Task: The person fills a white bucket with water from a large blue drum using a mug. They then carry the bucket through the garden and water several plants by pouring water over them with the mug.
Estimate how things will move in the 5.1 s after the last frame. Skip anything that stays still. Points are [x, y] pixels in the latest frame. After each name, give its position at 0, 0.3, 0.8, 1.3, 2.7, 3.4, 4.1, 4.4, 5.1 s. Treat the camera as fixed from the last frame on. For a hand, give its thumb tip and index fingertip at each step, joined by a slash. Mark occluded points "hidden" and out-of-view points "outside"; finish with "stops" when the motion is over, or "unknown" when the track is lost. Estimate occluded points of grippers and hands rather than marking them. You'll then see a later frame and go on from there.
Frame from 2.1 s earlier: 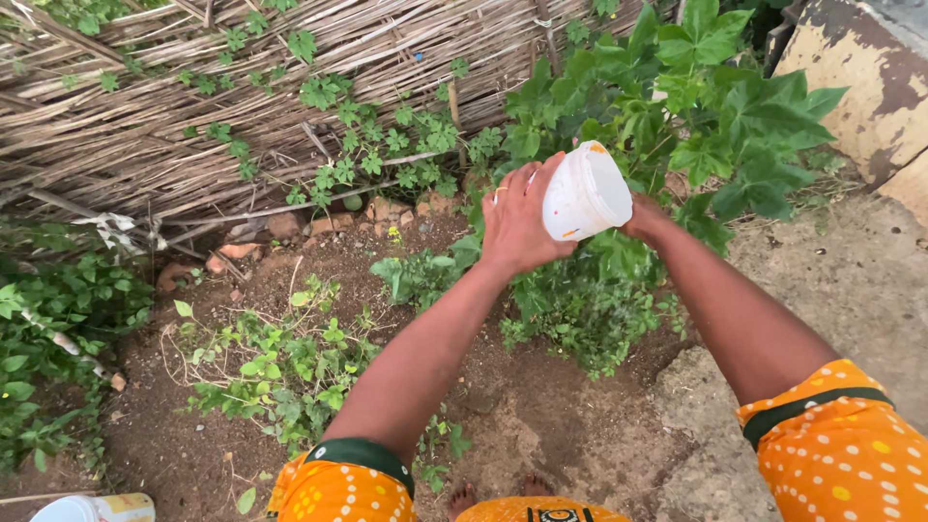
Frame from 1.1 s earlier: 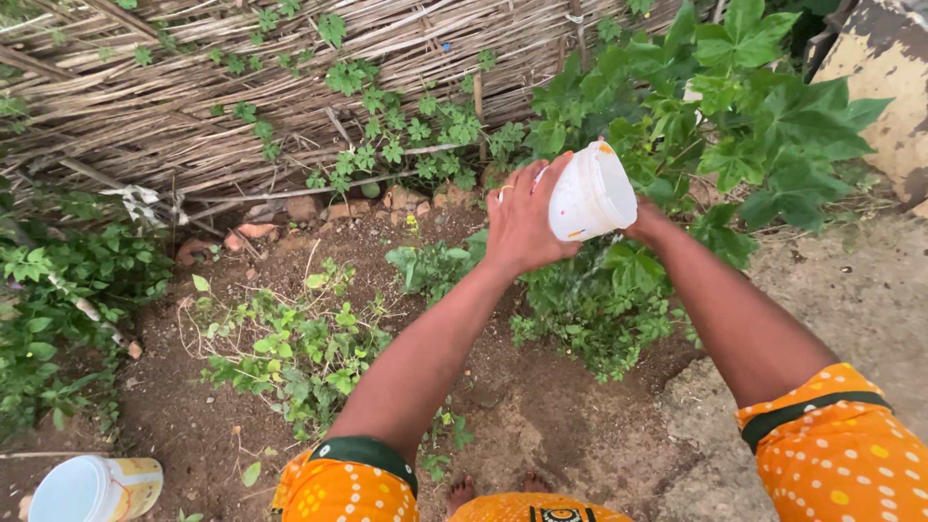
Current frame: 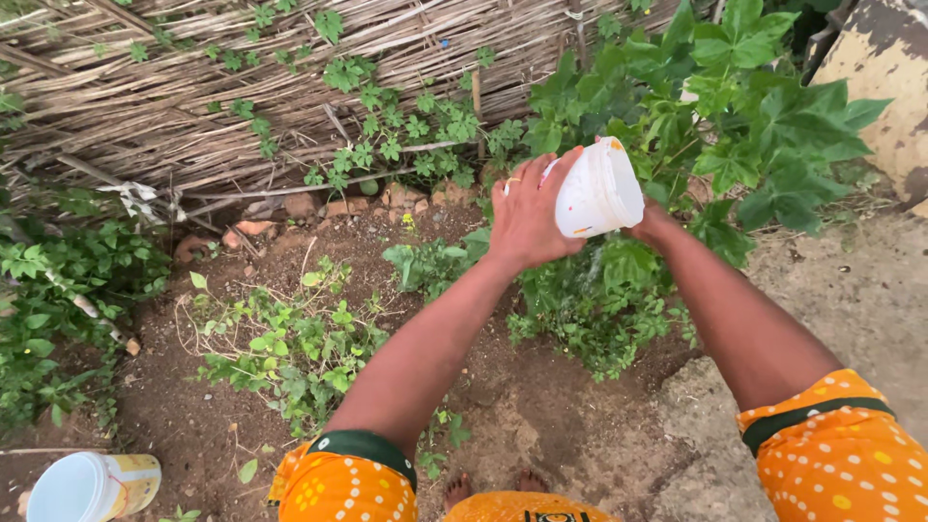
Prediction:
small white plastic mug: [594, 190] [594, 192] [589, 197] [591, 213] [543, 220] [505, 214] [528, 215] [547, 217] [564, 218]
left hand: [577, 246]/[574, 150] [580, 249]/[579, 152] [571, 254]/[573, 156] [569, 266]/[577, 170] [526, 271]/[528, 179] [494, 265]/[490, 178] [514, 268]/[516, 178] [531, 265]/[538, 178] [546, 269]/[556, 178]
right hand: [615, 189]/[604, 182] [615, 219]/[609, 195] [621, 230]/[622, 209] [629, 239]/[632, 220] [593, 249]/[590, 230] [548, 242]/[539, 226] [576, 246]/[576, 222] [594, 245]/[594, 221] [602, 252]/[596, 231]

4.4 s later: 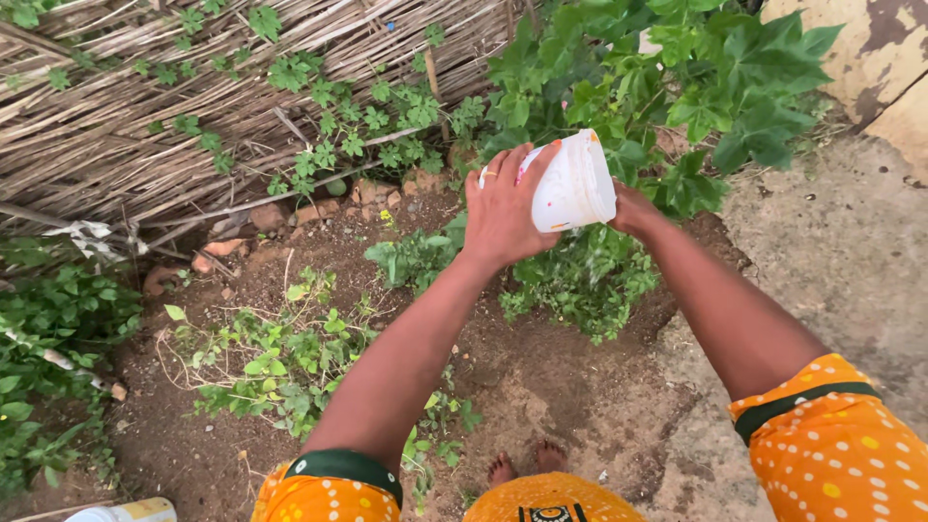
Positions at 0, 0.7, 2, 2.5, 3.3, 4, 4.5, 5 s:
small white plastic mug: [566, 183] [583, 182] [588, 185] [594, 190] [562, 200] [501, 191] [501, 196] [543, 181]
left hand: [552, 235]/[554, 144] [568, 237]/[573, 141] [572, 240]/[586, 146] [579, 243]/[597, 149] [547, 255]/[564, 162] [490, 244]/[490, 154] [490, 251]/[496, 159] [532, 234]/[544, 140]
right hand: [593, 208]/[589, 184] [602, 214]/[593, 194] [598, 205]/[591, 192] [607, 198]/[602, 182] [595, 210]/[591, 198] [556, 225]/[546, 209] [547, 220]/[542, 206] [567, 213]/[561, 187]

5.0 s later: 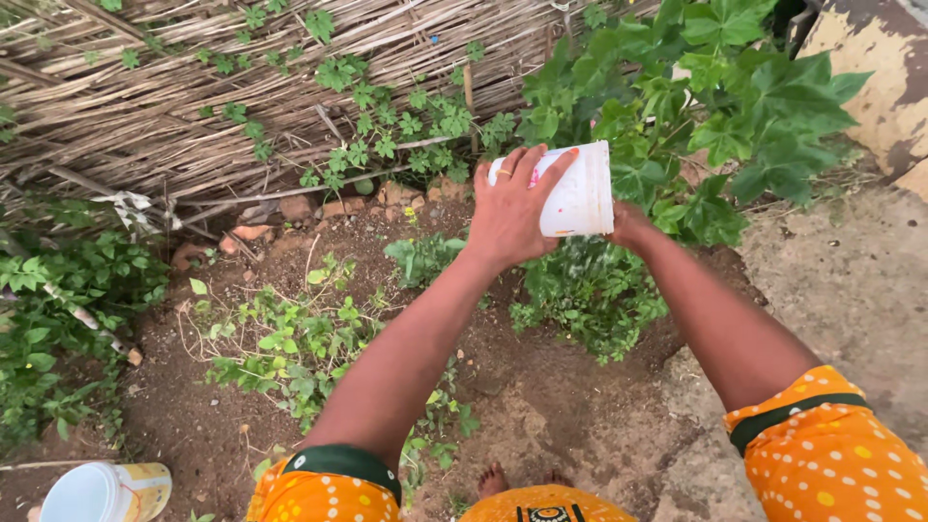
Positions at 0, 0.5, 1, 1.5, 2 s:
small white plastic mug: [567, 190] [581, 182] [588, 177] [590, 178] [598, 183]
left hand: [552, 241]/[571, 150] [565, 233]/[581, 143] [570, 231]/[592, 139] [570, 231]/[598, 142] [576, 233]/[606, 143]

